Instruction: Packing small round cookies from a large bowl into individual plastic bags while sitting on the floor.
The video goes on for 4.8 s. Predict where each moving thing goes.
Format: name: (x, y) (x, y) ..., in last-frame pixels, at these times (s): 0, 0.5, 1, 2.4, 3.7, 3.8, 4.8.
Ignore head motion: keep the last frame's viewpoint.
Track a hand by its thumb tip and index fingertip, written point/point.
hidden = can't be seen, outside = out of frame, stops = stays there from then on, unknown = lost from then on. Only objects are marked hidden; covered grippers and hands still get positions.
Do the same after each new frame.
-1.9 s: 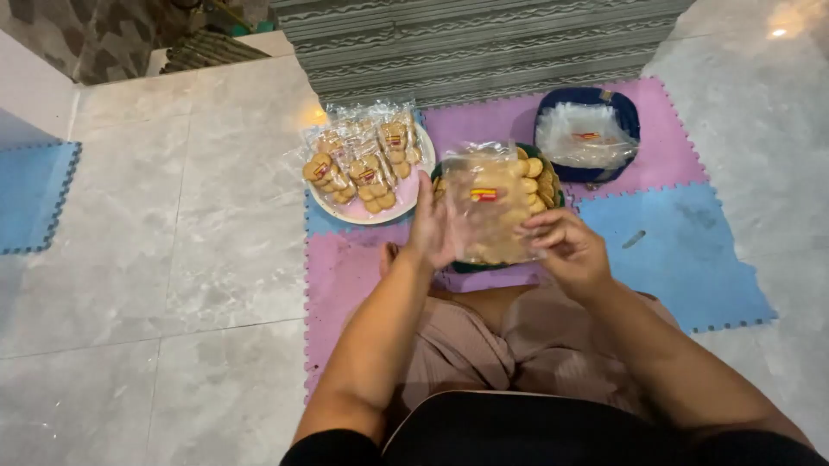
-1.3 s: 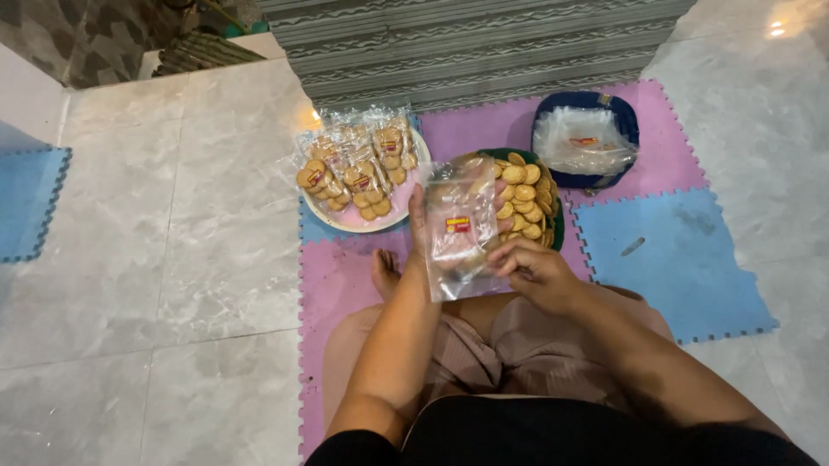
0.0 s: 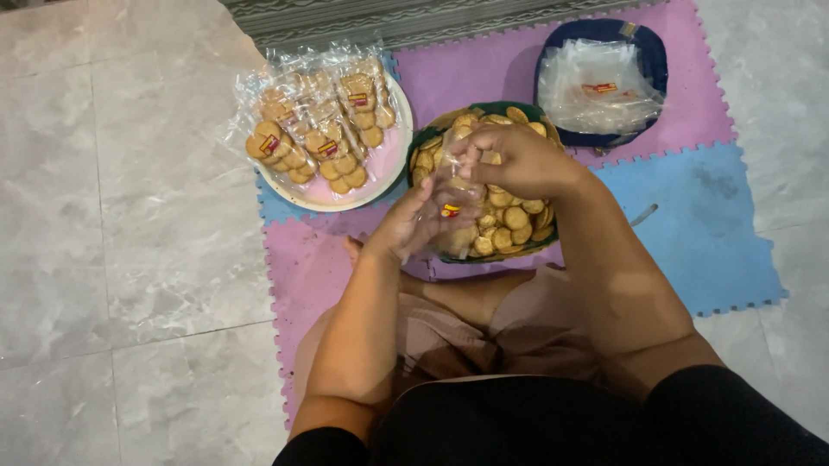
clear plastic bag with red and yellow label: (453, 201) (383, 171) (385, 168) (409, 190) (472, 228) (472, 231) (447, 206)
small round cookie: hidden hidden hidden hidden (486, 182) (487, 198) (434, 189)
left hand: (425, 174)/(461, 168) (332, 156)/(383, 138) (335, 156)/(387, 138) (372, 162)/(419, 162) (463, 219)/(476, 212) (471, 228)/(478, 214) (443, 211)/(436, 190)
right hand: (463, 178)/(468, 173) (484, 183)/(484, 160) (469, 229)/(465, 219) (466, 232)/(466, 227) (491, 172)/(491, 162) (485, 181)/(487, 170) (507, 149)/(512, 155)

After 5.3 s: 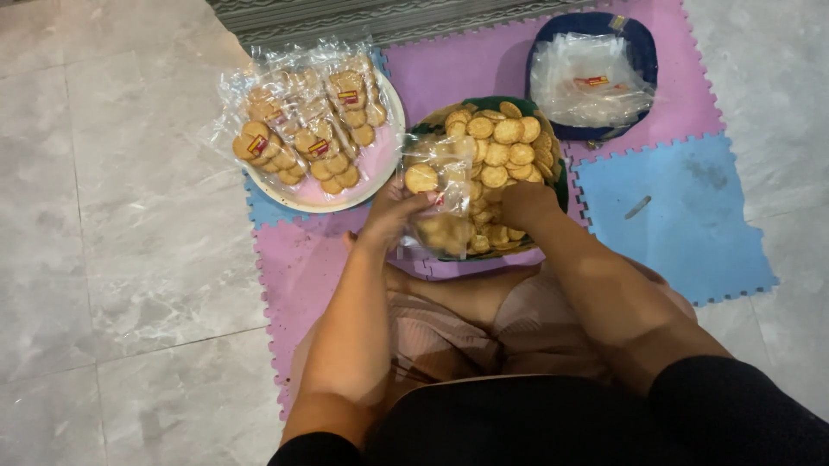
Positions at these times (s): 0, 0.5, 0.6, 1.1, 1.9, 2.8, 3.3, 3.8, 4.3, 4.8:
clear plastic bag with red and yellow label: (435, 195) (434, 198) (435, 202) (450, 213) (452, 214) (452, 210) (458, 218) (461, 223) stops
small round cookie: (421, 179) (421, 181) (423, 186) (437, 196) (441, 197) (439, 190) (447, 201) (447, 210) stops
small round cookie: hidden (502, 171) (501, 164) (498, 141) (475, 188) (463, 197) (465, 214) (471, 218) (470, 224) (471, 230)
left hand: (433, 195)/(423, 178) (433, 200)/(422, 183) (434, 204)/(425, 187) (445, 219)/(439, 194) (444, 218)/(442, 190) (444, 207)/(440, 189) (452, 218)/(451, 194) (456, 223)/(458, 201) (453, 224)/(457, 197) (458, 229)/(461, 204)
right hand: (489, 217)/(514, 209) (518, 172)/(515, 162) (516, 161)/(514, 152) (504, 146)/(513, 125) (478, 185)/(471, 175) (471, 190)/(469, 175) (489, 206)/(479, 200) (485, 220)/(464, 202) (482, 220)/(471, 206) (484, 219)/(480, 212)

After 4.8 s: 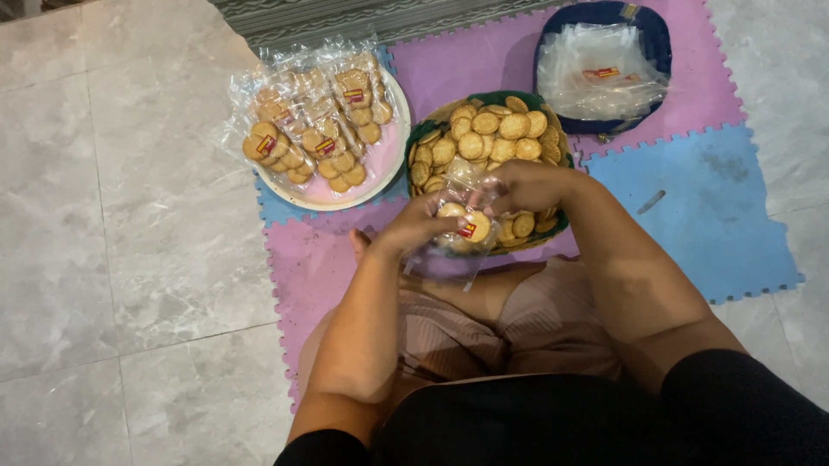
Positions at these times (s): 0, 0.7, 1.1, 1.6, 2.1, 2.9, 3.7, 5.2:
clear plastic bag with red and yellow label: (466, 225) (460, 230) (462, 229) (466, 228) (464, 192) (430, 188) (428, 193) (440, 195)
small round cookie: (451, 214) (447, 233) (448, 247) (452, 261) (427, 209) (392, 214) (386, 206) (399, 202)
small round cookie: (475, 228) (472, 234) (473, 248) (474, 266) (439, 232) (406, 236) (394, 228) (404, 223)
left hand: (462, 228)/(465, 202) (465, 218)/(464, 209) (463, 236)/(460, 223) (473, 259)/(474, 247) (418, 219)/(422, 211) (379, 224)/(391, 218) (381, 207)/(392, 210) (397, 204)/(399, 201)
right hand: (489, 217)/(485, 210) (460, 196)/(470, 200) (460, 185)/(471, 191) (467, 186)/(475, 195) (495, 148)/(495, 156) (502, 215)/(502, 208) (486, 215)/(488, 201) (508, 160)/(524, 142)

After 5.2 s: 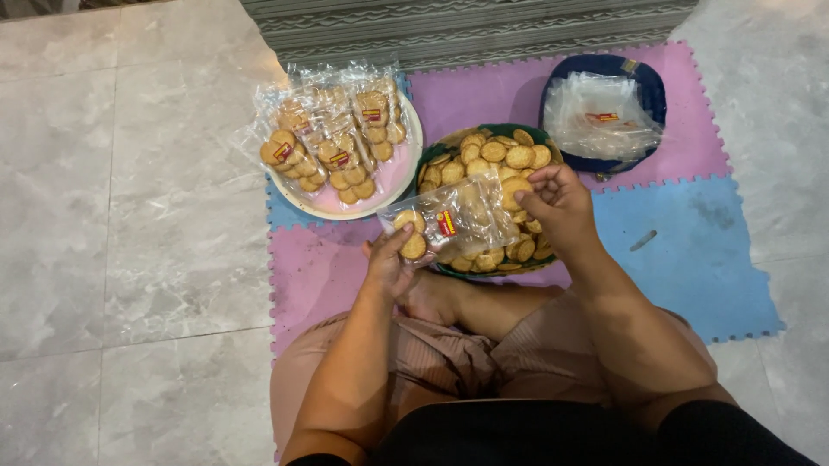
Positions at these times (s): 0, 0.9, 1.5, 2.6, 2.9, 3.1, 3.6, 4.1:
clear plastic bag with red and yellow label: (449, 221) (452, 226) (458, 224) (462, 226) (465, 231) (470, 240) (479, 233) (469, 223)
small round cookie: (409, 224) (416, 223) (423, 225) (424, 228) (427, 238) (430, 250) (431, 245) (420, 229)
small round cookie: (412, 245) (418, 245) (427, 247) (432, 250) (435, 262) (437, 272) (443, 269) (434, 255)
small round cookie: (516, 194) (469, 233) (455, 233) (453, 228) (456, 232) (458, 241) (459, 236) (448, 224)
left hand: (408, 225)/(409, 224) (414, 228)/(411, 223) (434, 239)/(425, 235) (444, 237)/(436, 225) (455, 253)/(441, 238) (460, 266)/(385, 246) (460, 254)/(446, 239) (443, 234)/(437, 229)
right hand: (519, 194)/(535, 179) (484, 241)/(479, 216) (470, 248)/(468, 217) (469, 237)/(473, 227) (474, 243)/(479, 229) (481, 244)/(484, 236) (503, 236)/(495, 220) (495, 237)/(481, 211)

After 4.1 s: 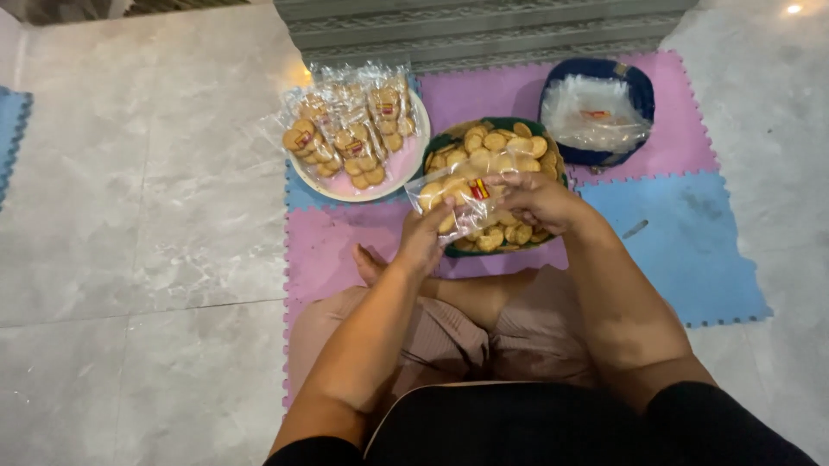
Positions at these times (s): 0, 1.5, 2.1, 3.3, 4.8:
clear plastic bag with red and yellow label: (477, 190) (432, 168) (449, 180) (453, 183) (460, 196)
small round cookie: (431, 195) (389, 185) (403, 190) (408, 190) (419, 194)
small round cookie: (443, 220) (405, 203) (414, 209) (417, 209) (424, 215)
small round cookie: (457, 192) (411, 174) (426, 184) (430, 186) (442, 194)
small round cookie: hidden hidden (523, 152) (519, 154) (472, 201)
left hand: (452, 199)/(446, 197) (406, 185)/(403, 183) (419, 193)/(415, 191) (424, 194)/(419, 191) (440, 210)/(431, 197)
right hand: (500, 203)/(488, 180) (506, 218)/(503, 220) (533, 151)/(546, 143) (524, 159)/(537, 144) (482, 211)/(479, 186)

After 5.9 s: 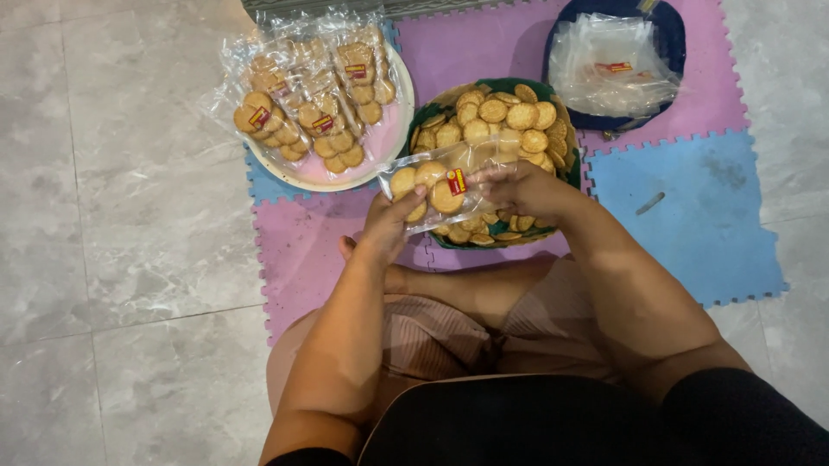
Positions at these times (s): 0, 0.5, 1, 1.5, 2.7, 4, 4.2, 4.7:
clear plastic bag with red and yellow label: (452, 183) (452, 184) (455, 189) (455, 186) (434, 166) (422, 161) stops
small round cookie: (404, 183) (404, 184) (408, 187) (407, 185) (380, 178) (367, 177) stops
small round cookie: (412, 207) (411, 209) (412, 212) (412, 211) (393, 205) (382, 203) stops
small round cookie: (431, 176) (432, 177) (437, 182) (434, 179) (407, 168) (393, 167) stops
small round cookie: (447, 195) (439, 201) (439, 207) (439, 204) (418, 191) (405, 188) stops
left hand: (423, 189)/(417, 181) (417, 186)/(417, 182) (418, 191)/(420, 187) (423, 191)/(421, 185) (399, 184)/(393, 175) (387, 178)/(381, 171) stops
right hand: (484, 195)/(472, 181) (492, 207)/(479, 195) (500, 216)/(475, 197) (498, 214)/(468, 186) (501, 241)/(498, 235) (508, 166)/(501, 144) (489, 189)/(491, 177) (479, 224)/(481, 224)

